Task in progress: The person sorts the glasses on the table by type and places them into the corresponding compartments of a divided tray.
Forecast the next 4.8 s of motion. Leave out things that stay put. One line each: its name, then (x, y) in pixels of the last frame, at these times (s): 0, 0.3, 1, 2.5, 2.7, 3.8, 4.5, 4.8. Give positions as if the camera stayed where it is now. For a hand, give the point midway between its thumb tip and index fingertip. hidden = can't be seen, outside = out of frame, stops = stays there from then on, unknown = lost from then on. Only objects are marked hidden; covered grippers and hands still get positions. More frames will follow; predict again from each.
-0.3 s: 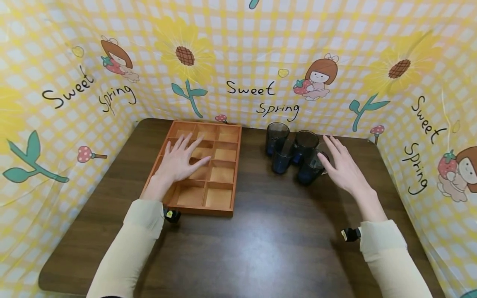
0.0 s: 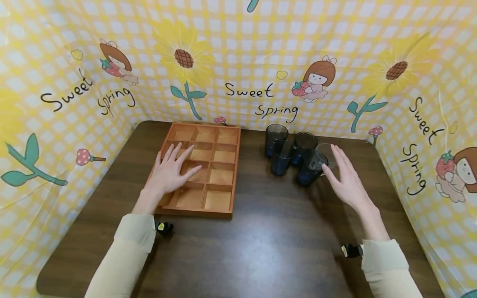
right hand: (318, 154) (323, 162) (316, 178) (303, 177) (302, 177) (300, 173) stops

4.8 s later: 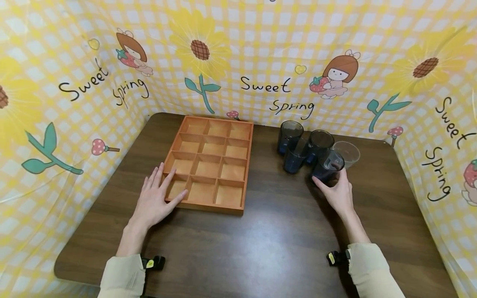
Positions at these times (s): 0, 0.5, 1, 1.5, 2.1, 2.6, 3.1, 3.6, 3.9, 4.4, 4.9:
dark tinted glass tumbler: (328, 166) (328, 167) (325, 169) (316, 175) (309, 174) (296, 174) (281, 168) (273, 160) (270, 155) (265, 150) (259, 142)
right hand: (313, 170) (312, 170) (310, 173) (303, 177) (296, 178) (284, 178) (270, 170) (262, 162) (259, 158) (254, 153) (249, 146)

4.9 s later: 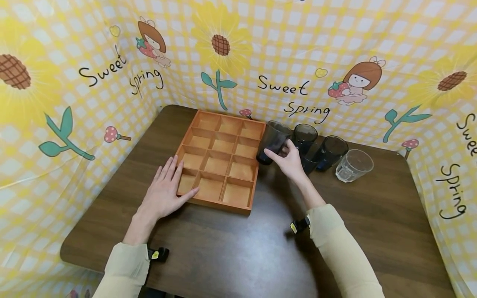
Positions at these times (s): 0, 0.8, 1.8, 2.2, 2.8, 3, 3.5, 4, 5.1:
dark tinted glass tumbler: (273, 143) (269, 128) (259, 120) (258, 119) (256, 119) (254, 120) (252, 122) stops
right hand: (261, 146) (258, 131) (250, 121) (248, 121) (246, 121) (245, 122) (243, 125) (245, 126) (251, 131)

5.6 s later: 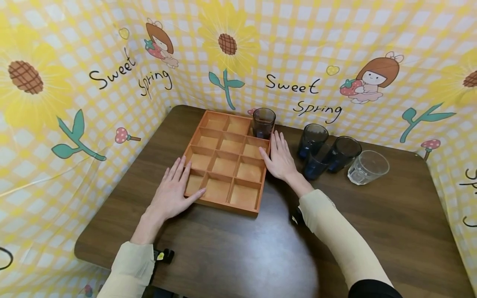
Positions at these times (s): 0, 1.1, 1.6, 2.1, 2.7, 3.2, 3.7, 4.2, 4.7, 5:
right hand: (258, 141) (262, 171) (277, 183) (293, 187) (309, 181) (313, 176) (313, 174) (309, 168) (306, 165) (305, 165)

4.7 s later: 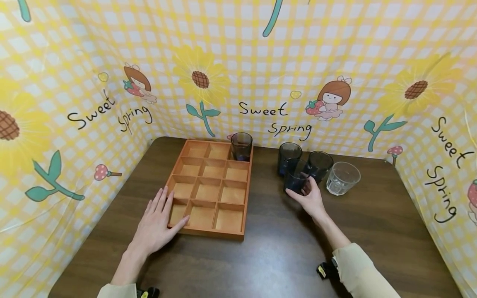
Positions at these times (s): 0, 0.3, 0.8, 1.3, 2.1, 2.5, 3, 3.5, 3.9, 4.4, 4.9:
dark tinted glass tumbler: (297, 177) (298, 177) (298, 177) (297, 177) (294, 178) (291, 179) (287, 180) (285, 179) (280, 175) (274, 173) (265, 169)
right hand: (285, 181) (284, 181) (284, 180) (283, 180) (281, 180) (278, 181) (276, 181) (272, 179) (268, 177) (263, 175) (255, 173)

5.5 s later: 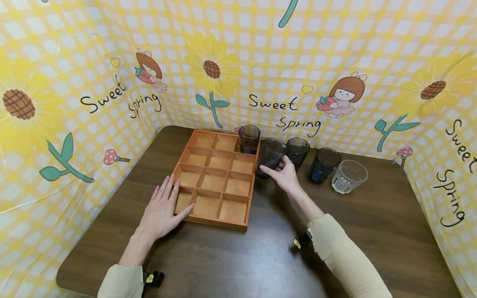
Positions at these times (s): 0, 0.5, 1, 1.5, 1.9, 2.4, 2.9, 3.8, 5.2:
dark tinted glass tumbler: (270, 158) (263, 153) (256, 152) (251, 153) (248, 153) (247, 155) stops
right hand: (258, 160) (252, 156) (245, 154) (240, 157) (238, 157) (236, 160) (237, 161) (236, 162) (243, 158)

